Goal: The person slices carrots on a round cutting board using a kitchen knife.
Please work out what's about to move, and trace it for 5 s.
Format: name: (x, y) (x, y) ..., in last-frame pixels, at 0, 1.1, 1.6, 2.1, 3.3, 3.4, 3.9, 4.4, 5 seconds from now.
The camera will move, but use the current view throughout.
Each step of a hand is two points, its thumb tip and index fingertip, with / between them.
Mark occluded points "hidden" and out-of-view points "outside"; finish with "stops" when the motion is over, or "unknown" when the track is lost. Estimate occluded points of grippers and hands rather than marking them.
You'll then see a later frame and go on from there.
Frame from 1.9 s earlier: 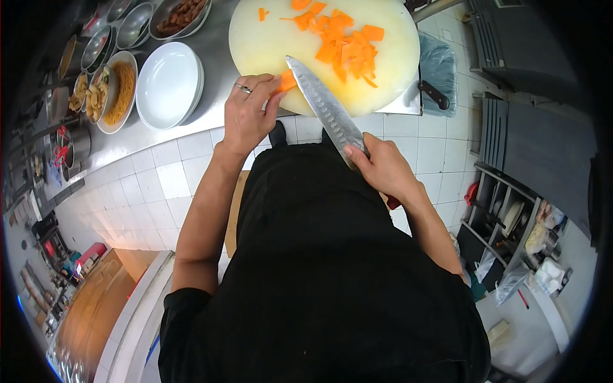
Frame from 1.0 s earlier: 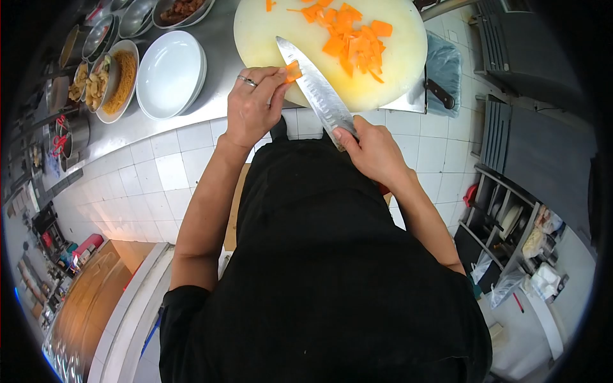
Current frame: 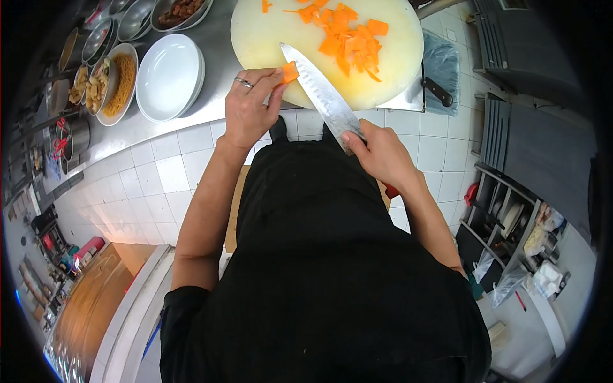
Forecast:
red-handled kitchen knife: (335, 116) (343, 119) (353, 110) (348, 130) (348, 126) (348, 127) (350, 132) (351, 124) (358, 125)
carved carrot block: (287, 74) (275, 75) (276, 69) (279, 75) (281, 78) (281, 78) (282, 79) (282, 79) (270, 68)
left hand: (281, 83)/(282, 73) (276, 76)/(266, 57) (276, 79)/(269, 55) (279, 84)/(268, 58) (278, 86)/(272, 56) (278, 86)/(271, 56) (281, 87)/(274, 56) (281, 86)/(275, 56) (273, 71)/(268, 46)
right hand: (345, 133)/(362, 137) (363, 139)/(382, 145) (367, 137)/(384, 144) (364, 152)/(381, 163) (356, 145)/(369, 164) (358, 146)/(372, 164) (361, 154)/(378, 157) (364, 147)/(382, 147) (372, 152)/(390, 157)

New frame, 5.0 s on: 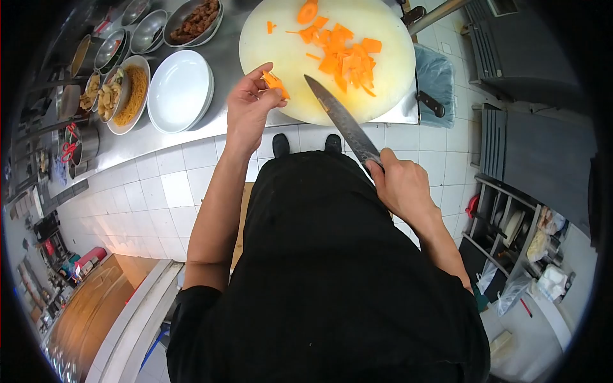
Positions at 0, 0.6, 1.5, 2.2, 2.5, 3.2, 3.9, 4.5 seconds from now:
red-handled kitchen knife: (355, 137) (346, 142) (339, 141) (325, 132) (330, 135) (338, 134) (326, 128) (347, 131)
carved carrot block: (275, 85) (284, 95) (280, 98) (281, 98) (280, 97) (281, 96) (280, 96) (277, 89)
left hand: (278, 88)/(273, 65) (283, 101)/(280, 87) (278, 105)/(275, 94) (278, 104)/(276, 93) (277, 104)/(276, 93) (277, 104)/(276, 94) (278, 104)/(276, 93) (272, 93)/(270, 85)
right hand: (369, 162)/(386, 166) (357, 161)/(372, 171) (351, 160)/(369, 163) (333, 153)/(355, 157) (345, 159)/(364, 159) (352, 155)/(371, 157) (336, 150)/(350, 150) (355, 156)/(366, 167)

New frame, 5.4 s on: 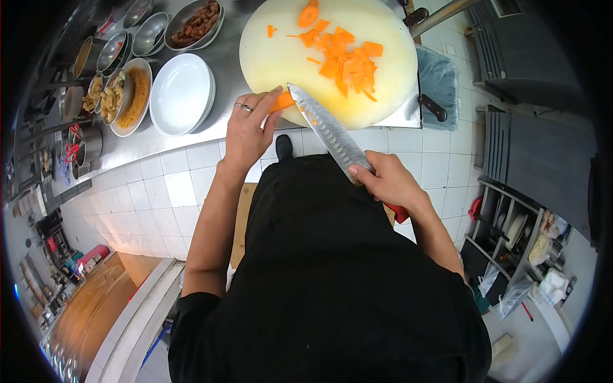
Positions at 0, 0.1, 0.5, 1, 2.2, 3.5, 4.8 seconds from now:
red-handled kitchen knife: (343, 147) (343, 147) (336, 146) (337, 145) (324, 132) (332, 134) (342, 127)
carved carrot block: (282, 101) (284, 99) (283, 100) (284, 100) (283, 96) (283, 97) (272, 90)
left hand: (278, 108)/(281, 95) (277, 108)/(281, 94) (276, 110)/(279, 95) (275, 109)/(279, 95) (276, 107)/(279, 95) (275, 106)/(278, 95) (268, 98)/(270, 80)
right hand: (350, 165)/(363, 172) (351, 165)/(362, 175) (346, 164)/(363, 173) (347, 163)/(365, 172) (327, 150)/(343, 163) (340, 153)/(358, 159) (353, 151)/(360, 153)

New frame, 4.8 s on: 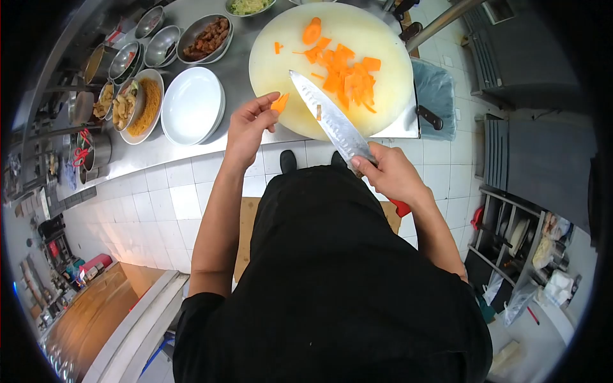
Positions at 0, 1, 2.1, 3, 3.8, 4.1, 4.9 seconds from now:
red-handled kitchen knife: (345, 137) (350, 128) (343, 150) (343, 145) (347, 138) (347, 144) (343, 147)
carved carrot block: (280, 103) (293, 91) (291, 103) (293, 106) (291, 99) (291, 100) (291, 106)
left hand: (276, 110)/(278, 94) (284, 90)/(291, 84) (290, 112)/(287, 104) (291, 113)/(287, 104) (288, 109)/(284, 98) (288, 108)/(284, 97) (291, 112)/(289, 102)
right hand: (355, 159)/(362, 161) (358, 151)/(372, 157) (351, 166)/(359, 172) (357, 165)/(373, 168) (353, 155)/(361, 166) (354, 161)/(362, 171) (353, 168)/(368, 170)

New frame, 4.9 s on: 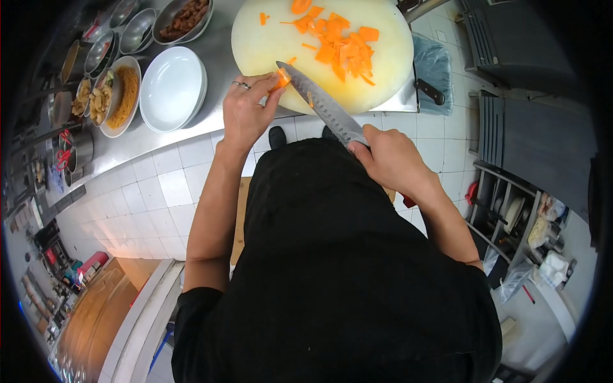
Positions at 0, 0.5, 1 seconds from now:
red-handled kitchen knife: (340, 123) (358, 104) (341, 106)
carved carrot block: (281, 79) (275, 71) (269, 69)
left hand: (280, 86)/(278, 75) (272, 81)/(267, 74) (270, 77)/(263, 57)
right hand: (352, 146)/(368, 147) (377, 131)/(391, 135) (353, 131)/(367, 131)

